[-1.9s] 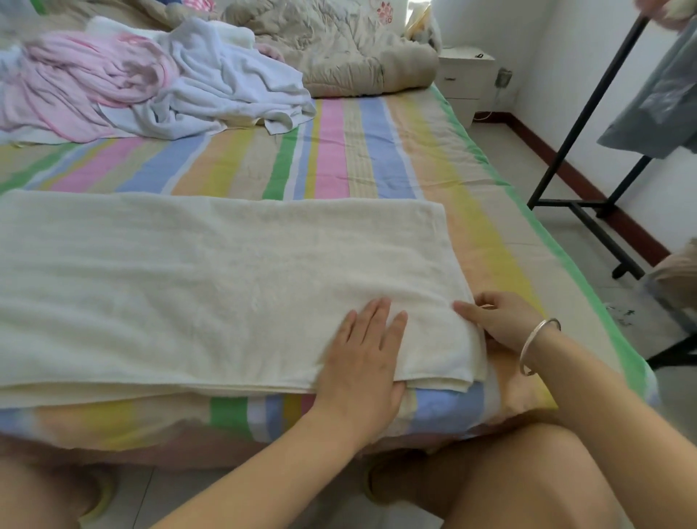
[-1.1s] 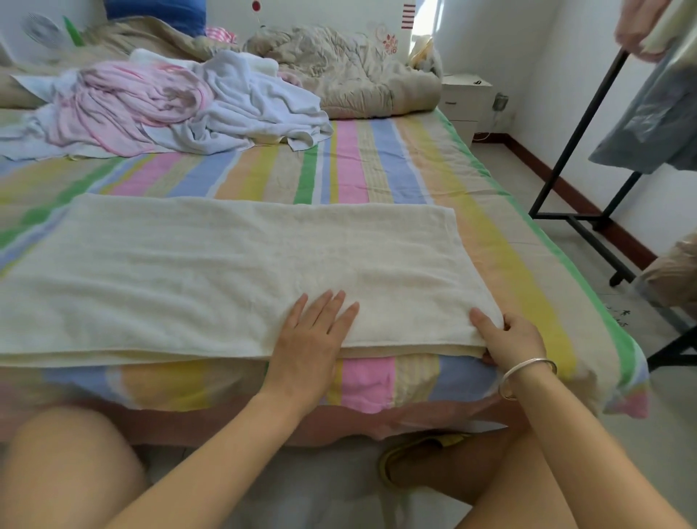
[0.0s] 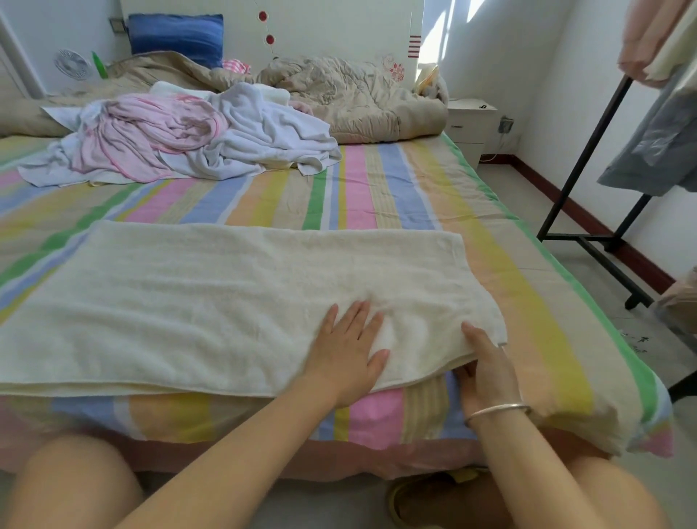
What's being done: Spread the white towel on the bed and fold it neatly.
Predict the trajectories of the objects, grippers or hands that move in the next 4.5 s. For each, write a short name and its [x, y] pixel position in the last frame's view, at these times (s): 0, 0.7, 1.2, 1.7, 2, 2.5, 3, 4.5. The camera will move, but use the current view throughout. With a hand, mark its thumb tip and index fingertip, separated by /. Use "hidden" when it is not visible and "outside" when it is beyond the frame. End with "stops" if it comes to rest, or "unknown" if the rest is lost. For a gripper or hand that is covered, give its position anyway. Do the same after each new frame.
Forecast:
cream-white towel: [261, 300] [221, 298] [212, 298] [213, 314] [214, 314] [205, 313] [192, 304] [222, 302]
left hand: [388, 347]/[381, 308] [217, 261]/[245, 272] [268, 247]/[266, 243] [242, 265]/[237, 263] [241, 268]/[239, 267] [232, 264]/[234, 262] [262, 328]/[243, 281] [38, 321]/[44, 333]
right hand: [457, 325]/[457, 317] [258, 348]/[243, 326] [245, 320]/[222, 294] [239, 265]/[238, 246] [276, 271]/[284, 246] [242, 242]/[242, 218] [249, 250]/[251, 229] [183, 322]/[203, 286]

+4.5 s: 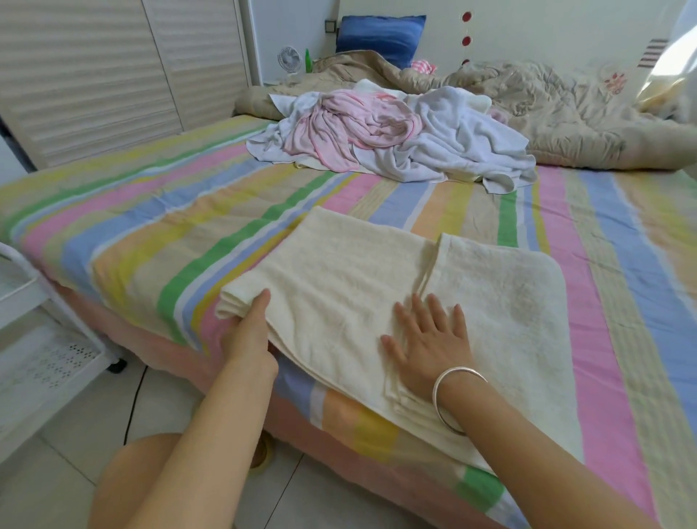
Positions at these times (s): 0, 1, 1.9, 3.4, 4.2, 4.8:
cream-white towel: [408, 316] [481, 322] [492, 344] [484, 318] [461, 309] [121, 270]
left hand: [272, 289]/[269, 298] [513, 399]/[532, 386] [545, 388]/[499, 309] [410, 266]/[391, 232] [399, 269]/[380, 279] [55, 228]/[65, 249]
right hand: [385, 332]/[399, 296] [520, 269]/[520, 259] [448, 262]/[454, 225] [552, 297]/[561, 329] [537, 302]/[534, 332] [200, 249]/[219, 272]

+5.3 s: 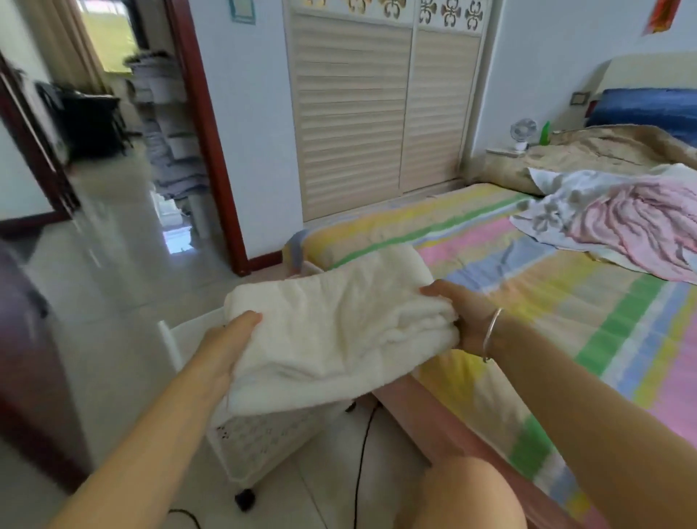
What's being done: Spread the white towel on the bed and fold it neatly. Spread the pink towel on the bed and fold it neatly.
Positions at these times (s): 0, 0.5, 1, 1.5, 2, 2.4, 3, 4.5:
cream-white towel: [340, 330] [257, 307] [255, 322] [261, 319] [261, 319] [261, 319] hidden hidden
pink towel: [648, 224] [648, 224] [648, 224] [648, 224] [648, 224] [648, 224] [648, 224] outside
left hand: [265, 309]/[255, 324] [219, 316]/[174, 316] [220, 355]/[185, 332] [250, 328]/[235, 307] [260, 338]/[246, 323] [446, 287]/[457, 274] [675, 306]/[671, 299] outside
right hand: [419, 291]/[411, 301] [306, 268]/[321, 265] [307, 295]/[309, 290] [284, 306]/[288, 287] [303, 310]/[309, 293] [476, 286]/[466, 279] outside outside

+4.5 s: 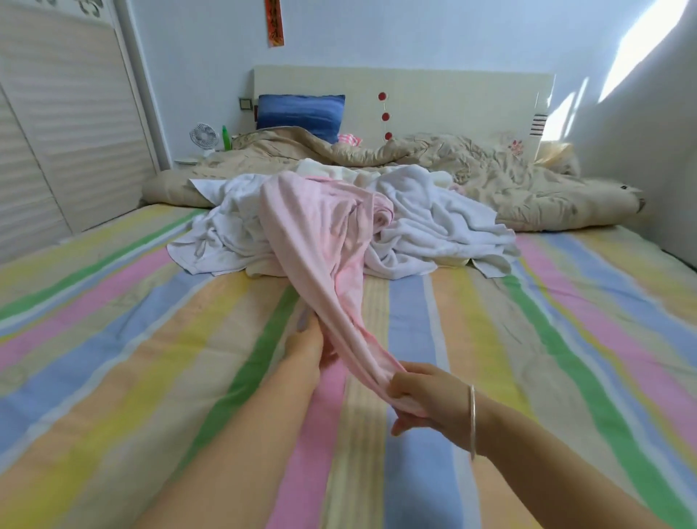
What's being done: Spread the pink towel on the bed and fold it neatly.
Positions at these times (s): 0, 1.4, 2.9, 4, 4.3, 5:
pink towel: [327, 251] [441, 361] [455, 352] [531, 327] [546, 326] [521, 321]
left hand: [314, 305]/[326, 323] [314, 427]/[314, 417] [495, 263]/[470, 269] [504, 391]/[521, 387] [536, 398]/[536, 381] [557, 335]/[565, 341]
right hand: [393, 393]/[379, 394] outside [692, 457]/outside outside outside outside

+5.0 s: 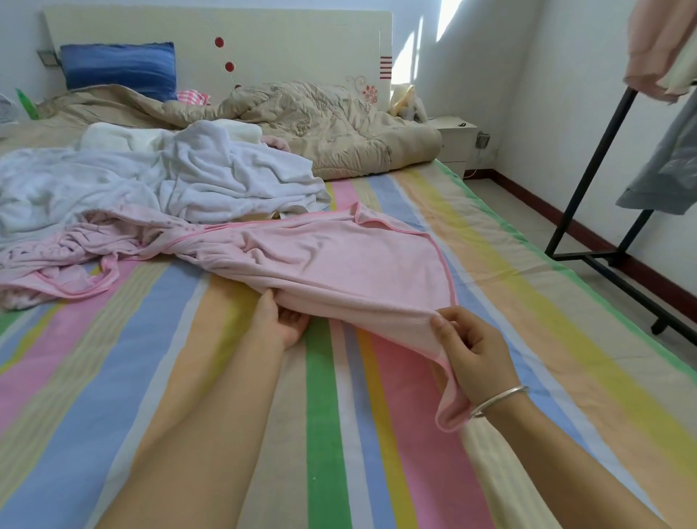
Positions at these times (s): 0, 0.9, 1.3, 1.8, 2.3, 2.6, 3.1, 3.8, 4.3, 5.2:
pink towel: [300, 267] [268, 332] [286, 369] [289, 384] [295, 383] [295, 383] [295, 383] [303, 321] [308, 308] [310, 313]
left hand: [284, 275]/[296, 279] [41, 463]/[43, 493] outside outside outside/[194, 521] outside/[196, 520] [239, 399]/[240, 363] [219, 268]/[222, 268] [227, 235]/[230, 233] [243, 240]/[251, 236]
right hand: [435, 317]/[427, 330] [442, 416]/[464, 427] [538, 497]/[567, 517] outside outside/[351, 504] [510, 514]/[524, 450] [379, 391]/[387, 353] [405, 254]/[414, 232] [405, 219]/[406, 219] [380, 240]/[385, 223]

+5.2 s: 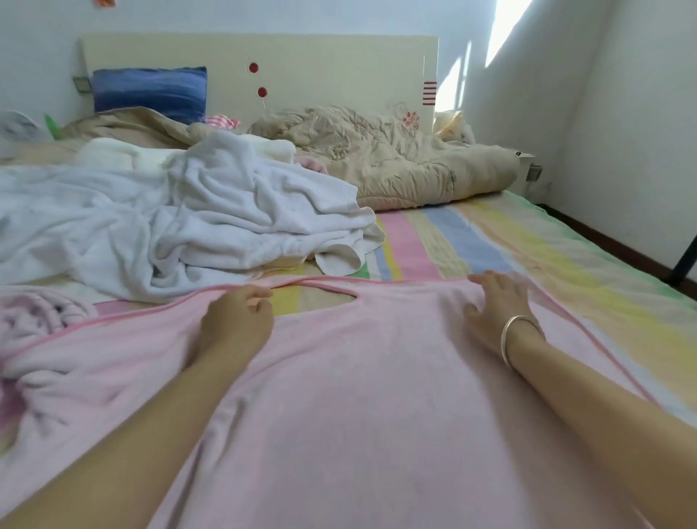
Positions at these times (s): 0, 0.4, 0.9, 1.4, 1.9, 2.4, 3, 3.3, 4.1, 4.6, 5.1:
pink towel: [348, 409] [348, 409] [348, 409] [348, 409] [311, 371] [247, 377] [161, 338] outside [66, 395] outside outside
left hand: [259, 298]/[272, 292] outside outside outside outside outside outside outside outside unknown
right hand: [468, 303]/[472, 275] outside/[236, 527] outside outside outside outside outside outside outside unknown

